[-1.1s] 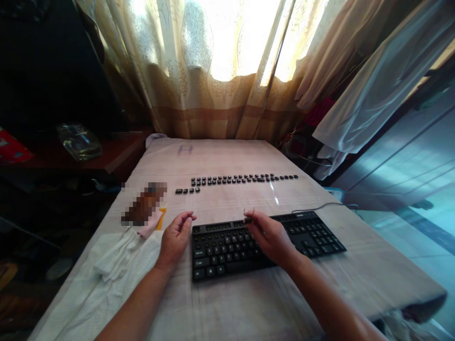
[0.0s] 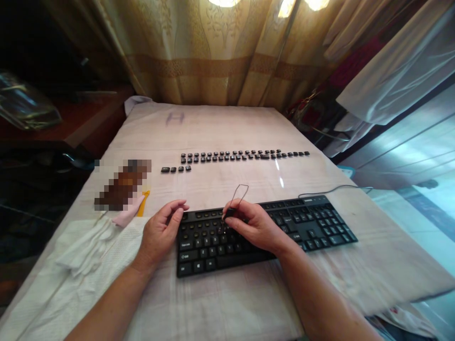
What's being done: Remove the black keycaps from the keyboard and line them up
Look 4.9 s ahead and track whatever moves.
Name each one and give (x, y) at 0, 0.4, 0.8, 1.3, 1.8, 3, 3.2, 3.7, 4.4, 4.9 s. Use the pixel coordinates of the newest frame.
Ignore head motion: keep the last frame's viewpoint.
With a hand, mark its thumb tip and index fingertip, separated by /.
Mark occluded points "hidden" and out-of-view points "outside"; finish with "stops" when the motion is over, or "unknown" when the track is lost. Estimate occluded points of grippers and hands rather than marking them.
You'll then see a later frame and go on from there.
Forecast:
wire keycap puller: (231, 211) (224, 216) (223, 218) (226, 222) (226, 219) (246, 197) (242, 202) (225, 219) (223, 221) (242, 205)
black keycap: (223, 230) (223, 230) (223, 230) (223, 230) (223, 230) (228, 216) (223, 220) (208, 233) (207, 235) hidden
left hand: (183, 210)/(185, 203) (183, 209)/(185, 203) (183, 210)/(185, 203) (185, 212)/(188, 205) (203, 273)/(202, 211) (196, 230)/(200, 213) (196, 230)/(201, 216) (205, 238)/(208, 230) (205, 237)/(208, 230) (203, 235)/(201, 234)
right hand: (226, 220)/(223, 217) (221, 222)/(217, 222) (221, 222)/(217, 222) (222, 224)/(218, 227) (221, 224)/(219, 223) (235, 205)/(238, 201) (231, 209)/(234, 206) (216, 226)/(215, 223) (215, 229)/(213, 225) (232, 211)/(233, 206)

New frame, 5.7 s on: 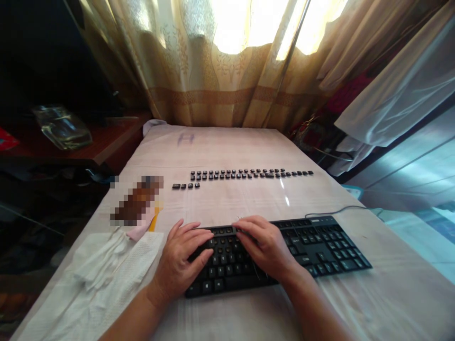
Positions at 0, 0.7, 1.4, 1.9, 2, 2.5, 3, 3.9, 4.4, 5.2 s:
black keycap: hidden (197, 228) (205, 185) stops
left hand: (206, 248)/(213, 237) (192, 234)/(199, 221) (183, 226)/(186, 211) (184, 225)/(186, 212) (184, 225)/(186, 211) (184, 225)/(186, 211) (184, 225)/(187, 211) (186, 225)/(190, 212) stops
right hand: (240, 232)/(230, 227) (205, 230)/(193, 225) (208, 187)/(203, 184) (206, 186)/(202, 184) (205, 186)/(201, 183) (200, 187)/(198, 185) (199, 189)/(197, 182) (206, 197)/(199, 192) (205, 195)/(200, 192) (235, 210)/(228, 210)

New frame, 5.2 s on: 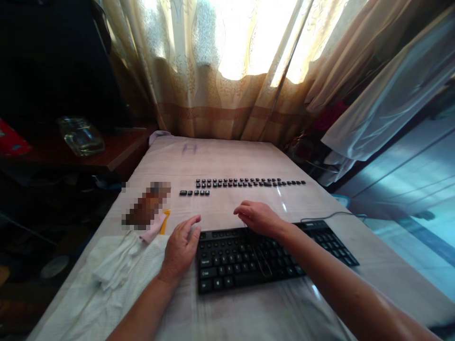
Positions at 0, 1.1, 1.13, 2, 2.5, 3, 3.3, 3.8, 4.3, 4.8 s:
wire keycap puller: (257, 249) (263, 212) (264, 211) (248, 227) (245, 236) (248, 237) (249, 234) (259, 220) (247, 235) (256, 235)
black keycap: hidden hidden hidden (247, 241) (247, 241) (247, 241) (246, 242) (250, 233) (234, 246) (225, 241)
left hand: (197, 228)/(201, 218) (200, 228)/(202, 221) (201, 228)/(203, 222) (204, 229)/(206, 227) (204, 230)/(206, 228) (204, 230)/(206, 227) (209, 233)/(210, 229) (212, 234)/(212, 228) (231, 253)/(229, 247) (222, 247)/(223, 243)
right hand: (240, 215)/(233, 215) (258, 217)/(253, 216) (257, 217)/(253, 216) (244, 236)/(243, 238) (242, 243)/(238, 245) (243, 242)/(239, 245) (244, 238)/(242, 247) (250, 226)/(246, 232) (237, 241)/(231, 248) (249, 229)/(240, 227)

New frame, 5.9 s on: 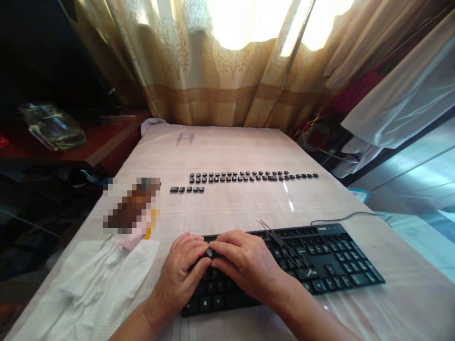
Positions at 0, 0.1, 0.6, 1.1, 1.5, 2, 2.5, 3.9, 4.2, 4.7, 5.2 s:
black keycap: (210, 252) (209, 251) (208, 213) (220, 207) (211, 195) (206, 198) (213, 189) (209, 189) stops
left hand: (208, 258)/(213, 249) (205, 257)/(212, 248) (191, 235)/(200, 230) (192, 237)/(200, 232) (192, 237)/(199, 232) (193, 238)/(200, 232) stops
right hand: (211, 257)/(208, 249) (211, 257)/(207, 252) (214, 209)/(210, 211) (225, 211)/(222, 208) (216, 193)/(212, 193) (211, 201)/(207, 197) (218, 189)/(214, 187) (210, 190)/(210, 189) (208, 190)/(209, 189) (229, 189)/(226, 188) (277, 224)/(258, 218)

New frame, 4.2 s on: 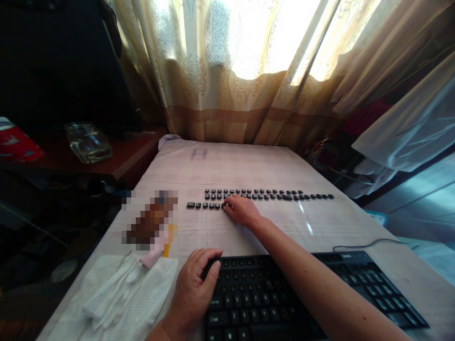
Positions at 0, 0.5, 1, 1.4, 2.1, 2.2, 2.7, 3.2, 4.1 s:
wire keycap puller: hidden hidden (305, 266) (313, 275) (303, 259) (296, 265) (288, 270) (286, 284) (291, 291)
right hand: (224, 207)/(224, 206) (246, 208)/(241, 206) (299, 249)/(278, 241) (299, 255)/(288, 252) (289, 267)/(284, 260) (281, 273)/(278, 267) (275, 275)/(277, 279) (273, 283)/(262, 272) (274, 283)/(266, 286)

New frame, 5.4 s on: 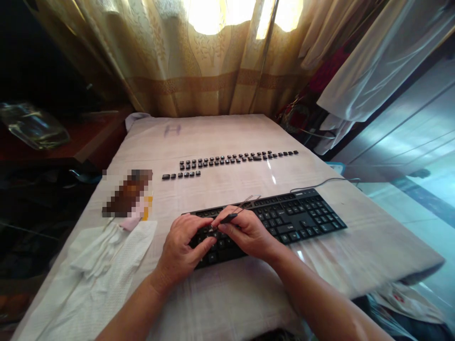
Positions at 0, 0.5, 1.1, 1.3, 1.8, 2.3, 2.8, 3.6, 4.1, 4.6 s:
wire keycap puller: (228, 219) (243, 208) (266, 223) (260, 221) (260, 221) (260, 221) (260, 221) (260, 221) (260, 221) (263, 224)
black keycap: (212, 232) (200, 229) (203, 225) (205, 227) (201, 227) (188, 214) (205, 172) stops
left hand: (212, 235)/(213, 224) (206, 230)/(205, 226) (203, 229)/(205, 218) (205, 232)/(209, 220) (200, 231)/(205, 215) (187, 221)/(192, 204) (176, 214)/(172, 195) (176, 213)/(175, 196) (180, 210)/(181, 199) (181, 210)/(182, 200)
right hand: (218, 224)/(212, 229) (230, 212)/(224, 214) (269, 209)/(253, 207) (252, 213)/(241, 209) (206, 230)/(202, 229) (193, 221)/(194, 225) (209, 173)/(207, 173) (209, 173)/(206, 172) (246, 187)/(241, 188) (269, 214)/(258, 216)

